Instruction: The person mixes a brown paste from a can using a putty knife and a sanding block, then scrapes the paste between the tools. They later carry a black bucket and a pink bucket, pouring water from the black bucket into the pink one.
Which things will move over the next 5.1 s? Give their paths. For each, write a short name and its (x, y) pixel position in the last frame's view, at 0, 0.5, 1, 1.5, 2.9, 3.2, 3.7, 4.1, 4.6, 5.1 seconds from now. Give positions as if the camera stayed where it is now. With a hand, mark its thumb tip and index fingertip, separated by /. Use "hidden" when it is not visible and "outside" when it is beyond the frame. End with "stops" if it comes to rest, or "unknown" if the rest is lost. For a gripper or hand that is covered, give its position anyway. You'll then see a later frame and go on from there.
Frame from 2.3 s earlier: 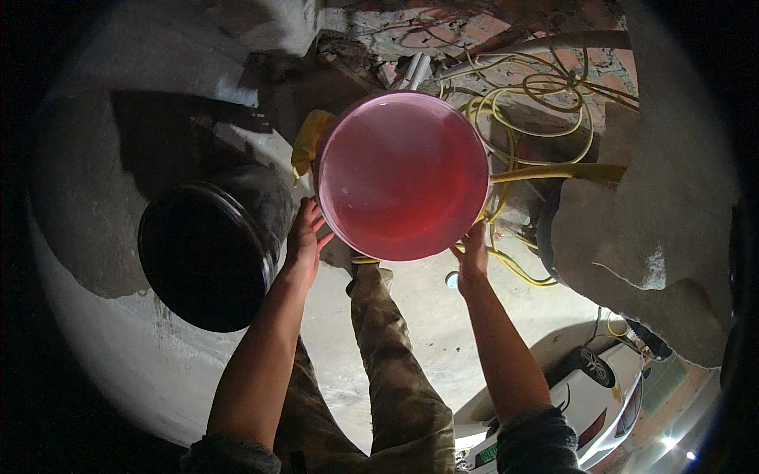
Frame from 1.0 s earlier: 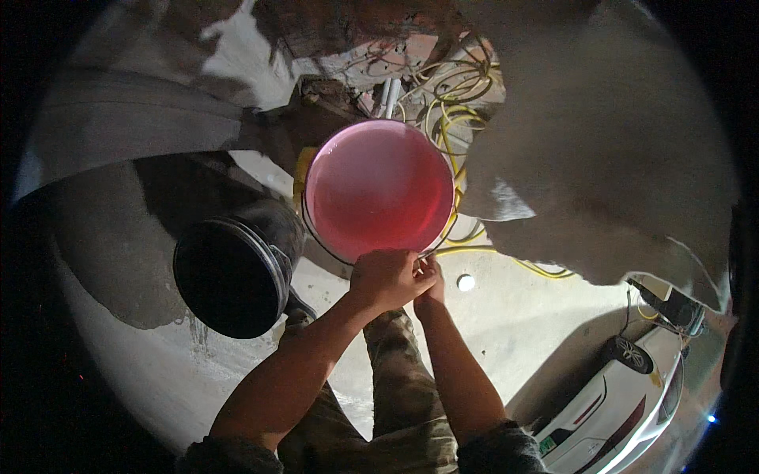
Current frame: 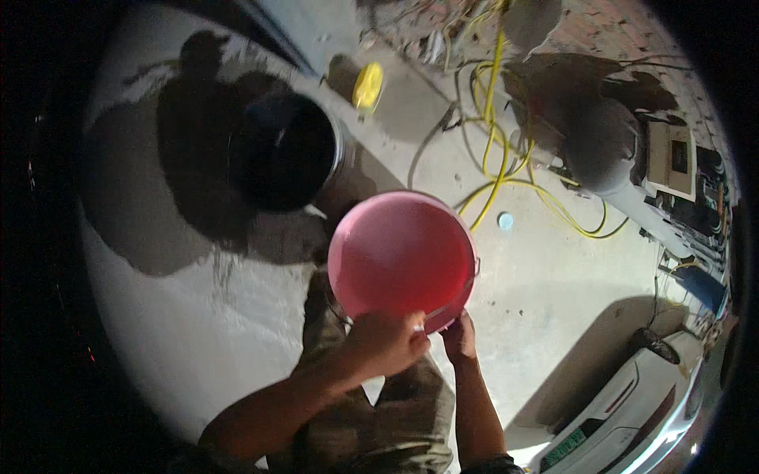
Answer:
pink bucket: (402, 261) (299, 296) (230, 277) (260, 288) (299, 247) (293, 245) (285, 244) (289, 237) (287, 203) (297, 195)
left hand: (421, 339)/(412, 329) (297, 340)/(295, 339) (232, 311)/(233, 308) (268, 334)/(265, 331) (267, 300)/(253, 302) (256, 262)/(254, 272) (224, 241)/(234, 257) (219, 258)/(238, 275) (240, 315)/(259, 302) (281, 335)/(273, 340)
right hand: (463, 308)/(446, 298) (358, 317)/(356, 319) (264, 277)/(264, 286) (319, 299)/(317, 299) (365, 329)/(369, 322) (357, 311)/(364, 310) (367, 307)/(374, 314) (378, 303)/(382, 315) (351, 270)/(377, 287) (319, 247)/(360, 263)

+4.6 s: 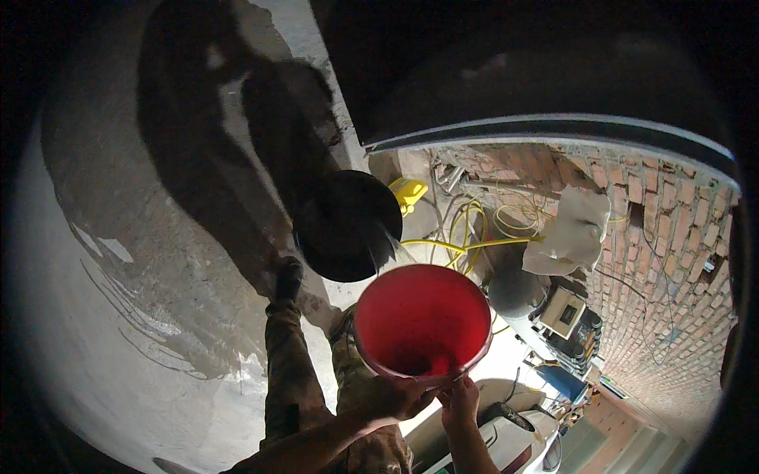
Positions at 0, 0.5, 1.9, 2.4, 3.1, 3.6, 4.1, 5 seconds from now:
pink bucket: (422, 324) (413, 312) (421, 320) (388, 333) (403, 377) (417, 356) (405, 360) (391, 351)
left hand: (438, 390)/(434, 383) (424, 396)/(405, 398) (419, 414)/(401, 414) (389, 394)/(393, 380) (416, 335)/(408, 328) (435, 320)/(425, 314) (433, 317)/(422, 309) (420, 316)/(407, 311)
right hand: (459, 369)/(449, 372) (450, 358)/(447, 362) (452, 371)/(449, 371) (422, 391)/(415, 376) (407, 403)/(411, 396) (424, 392)/(409, 382) (412, 385)/(400, 374) (394, 379)/(391, 371)

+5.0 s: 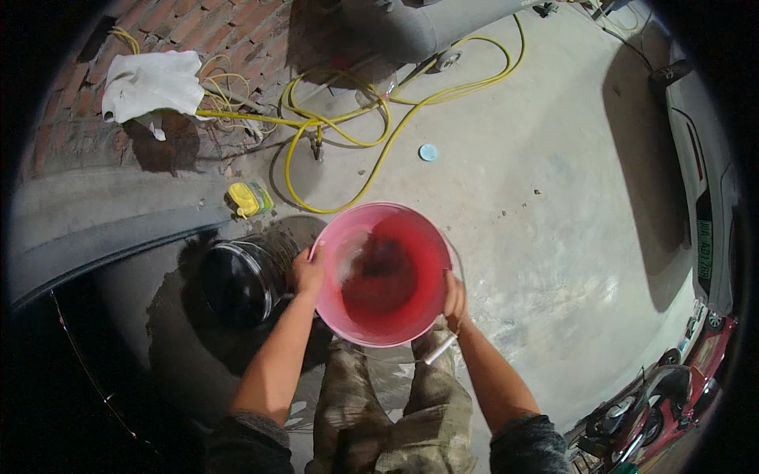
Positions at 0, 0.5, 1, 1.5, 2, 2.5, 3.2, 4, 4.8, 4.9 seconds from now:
pink bucket: (381, 274) (386, 279) (322, 353) (240, 403) (148, 412) (123, 426) (160, 408) (235, 301) (306, 230) (309, 230)
yellow hose: (326, 124) (326, 124) (326, 124) (326, 124) (326, 124) (326, 124) (326, 124) (326, 124) (314, 135) (324, 133)
left hand: (325, 233)/(324, 243) (318, 271)/(328, 281) (319, 326)/(320, 315) (258, 364)/(253, 353) (166, 405)/(169, 398) (151, 421)/(153, 413) (174, 403)/(173, 399) (300, 327)/(295, 306) (276, 200)/(282, 199) (288, 178)/(291, 179)
right hand: (453, 271)/(446, 265) (449, 265)/(453, 266) (376, 349)/(390, 338) (240, 438)/(240, 438) (189, 469)/(179, 466) outside (211, 467)/(197, 464) (329, 291)/(349, 257) (405, 247)/(408, 242) (402, 251)/(409, 246)

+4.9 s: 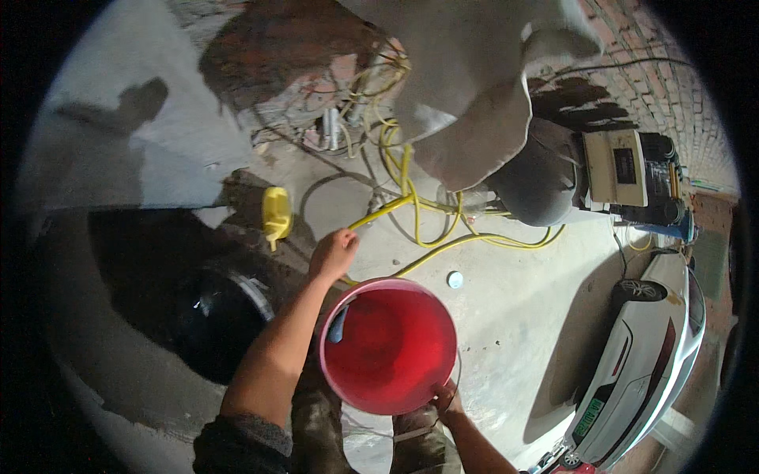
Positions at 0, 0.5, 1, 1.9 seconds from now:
pink bucket: (388, 346) (406, 332) (388, 326) (354, 276)
yellow hose: (401, 206) (409, 204) (486, 286) (441, 302)
left hand: (356, 240)/(351, 238) (404, 241)/(387, 244) (474, 412)/(482, 402) (315, 323)/(303, 310)
right hand: (433, 384)/(430, 373) (409, 383)/(414, 374) (389, 374)/(397, 369) (463, 325)/(456, 319)

